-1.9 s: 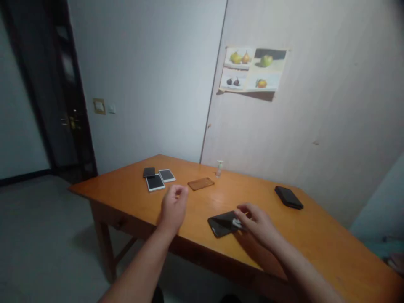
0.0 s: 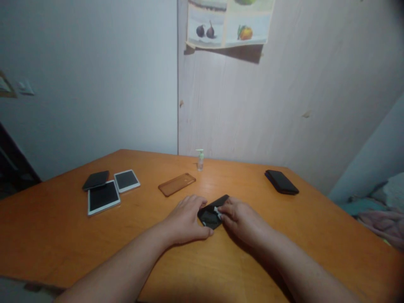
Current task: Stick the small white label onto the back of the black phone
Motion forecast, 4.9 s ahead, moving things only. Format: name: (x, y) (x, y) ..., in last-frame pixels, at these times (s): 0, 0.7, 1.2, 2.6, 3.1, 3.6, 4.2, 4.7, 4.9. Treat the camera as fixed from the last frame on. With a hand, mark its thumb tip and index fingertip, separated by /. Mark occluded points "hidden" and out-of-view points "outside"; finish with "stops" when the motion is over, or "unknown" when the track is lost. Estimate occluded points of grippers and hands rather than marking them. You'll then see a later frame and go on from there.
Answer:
black phone with a white sticker: (214, 213) (214, 213) (218, 211) (217, 213) (216, 214) (215, 213) (216, 212) (216, 198) (213, 197)
small crumpled white wipe: (218, 212) (213, 214) (206, 211) (229, 201) (226, 208) (219, 213) (230, 204) (242, 186) (239, 187)
left hand: (210, 232)/(208, 209) (209, 230)/(209, 207) (208, 228)/(208, 195) (210, 233)/(206, 194) (212, 235)/(208, 196) (209, 231)/(208, 197) (208, 228)/(209, 197) (205, 202)/(203, 212) (200, 195)/(202, 203)
right hand: (224, 216)/(219, 218) (221, 214)/(214, 214) (215, 218)/(204, 212) (231, 207)/(226, 207) (228, 210)/(227, 213) (225, 215)/(225, 217) (231, 206)/(232, 209) (242, 182)/(244, 190) (240, 184)/(241, 191)

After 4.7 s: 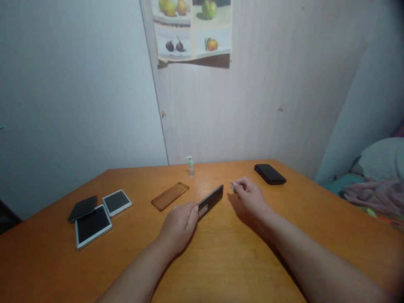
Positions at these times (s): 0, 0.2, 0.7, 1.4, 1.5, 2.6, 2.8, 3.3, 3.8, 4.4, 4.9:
black phone with a white sticker: (210, 203) (209, 202) (214, 208) (213, 209) (213, 210) (211, 211) (209, 212) (212, 208) (209, 212) (210, 212) (213, 211)
small crumpled white wipe: (233, 186) (231, 188) (226, 195) (222, 198) (222, 198) (204, 210) (209, 205) (194, 211) (203, 207) (218, 203) (210, 223)
left hand: (199, 209)/(199, 220) (194, 203)/(197, 211) (196, 206)/(198, 212) (207, 225)/(198, 212) (207, 226)/(198, 213) (203, 229)/(196, 206) (204, 230)/(196, 204) (203, 229)/(196, 199) (205, 230)/(196, 200) (205, 230)/(198, 204) (205, 230)/(198, 205)
right hand: (233, 183)/(235, 189) (231, 184)/(234, 191) (226, 194)/(228, 198) (224, 199)/(225, 201) (224, 199)/(225, 202) (209, 217)/(202, 212) (211, 211)/(207, 203) (202, 220)/(195, 209) (209, 218)/(204, 208) (220, 215)/(216, 213) (217, 228)/(212, 233)

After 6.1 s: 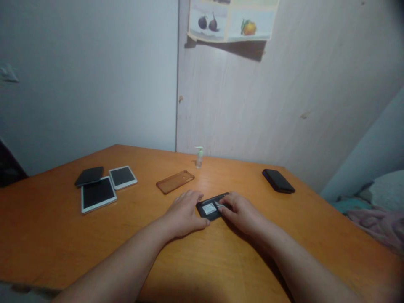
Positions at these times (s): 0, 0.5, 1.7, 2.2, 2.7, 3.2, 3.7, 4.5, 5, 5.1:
black phone with a white sticker: (214, 207) (205, 212) (205, 212) (205, 212) (205, 212) (211, 208) stops
small crumpled white wipe: (218, 205) (217, 206) (214, 195) (214, 197) (210, 203) (221, 205) (213, 201) (221, 193) (218, 197) (207, 202)
left hand: (207, 222)/(204, 199) (213, 209)/(213, 194) (198, 193)/(199, 185) (211, 202)/(213, 201) (213, 200)/(206, 199) (209, 219)/(203, 197) (207, 222)/(203, 195) (207, 222)/(202, 190) stops
right hand: (222, 207)/(221, 208) (217, 203)/(217, 206) (226, 192)/(228, 194) (222, 197)/(226, 192) (211, 207)/(212, 204) (223, 201)/(223, 204) (216, 210)/(210, 201) (220, 203)/(220, 193) (220, 205)/(218, 196) (211, 210)/(207, 200)

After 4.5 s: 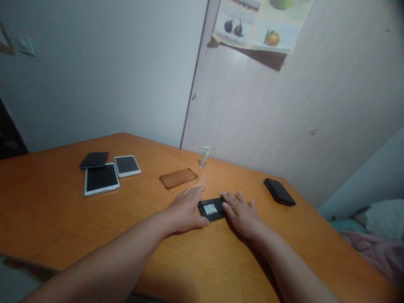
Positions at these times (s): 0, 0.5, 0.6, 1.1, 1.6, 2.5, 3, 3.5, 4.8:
small crumpled white wipe: (223, 196) (220, 199) (209, 202) (211, 217) (217, 207) (223, 207) (224, 198) (231, 198) hidden
right hand: (222, 206)/(221, 196) (222, 207)/(220, 198) (214, 211)/(209, 201) (217, 222)/(206, 218) (222, 221)/(216, 210) (228, 215)/(222, 208) (227, 206)/(222, 200) (230, 201)/(228, 196) (205, 215)/(199, 203)

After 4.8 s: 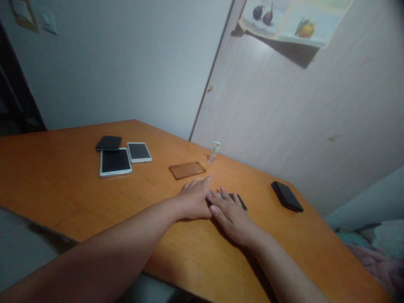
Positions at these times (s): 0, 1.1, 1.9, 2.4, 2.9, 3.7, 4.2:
small crumpled white wipe: hidden (222, 200) (217, 194) (213, 191) (233, 193) (237, 199) (242, 201)
left hand: (213, 212)/(211, 177) (215, 213)/(213, 198) (212, 212)/(213, 186) (210, 210)/(211, 185) (211, 212)/(213, 195) stops
right hand: (212, 209)/(206, 196) (225, 213)/(221, 200) (216, 206)/(210, 194) (216, 204)/(211, 191) (232, 207)/(230, 194) (238, 220)/(235, 201) (239, 219)/(238, 203)

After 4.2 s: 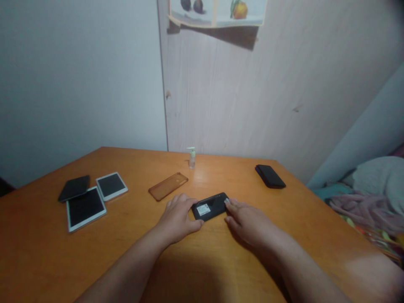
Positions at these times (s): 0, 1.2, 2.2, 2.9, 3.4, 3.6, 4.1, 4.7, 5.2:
small crumpled white wipe: (227, 201) (223, 200) hidden hidden (224, 197) (213, 202) (231, 190) (229, 186) (215, 193)
left hand: (200, 223)/(199, 205) (200, 223)/(199, 205) (201, 222)/(196, 195) (202, 223)/(196, 194) (202, 226)/(200, 207) (203, 225)/(200, 207) (202, 210)/(202, 209) (200, 204)/(200, 213) (202, 209)/(205, 209)
right hand: (227, 222)/(224, 204) (222, 215)/(219, 201) (206, 213)/(204, 199) (217, 208)/(218, 195) (225, 209)/(222, 198) (219, 216)/(212, 204) (233, 191)/(229, 188) (230, 189)/(227, 187) (219, 197)/(212, 196)

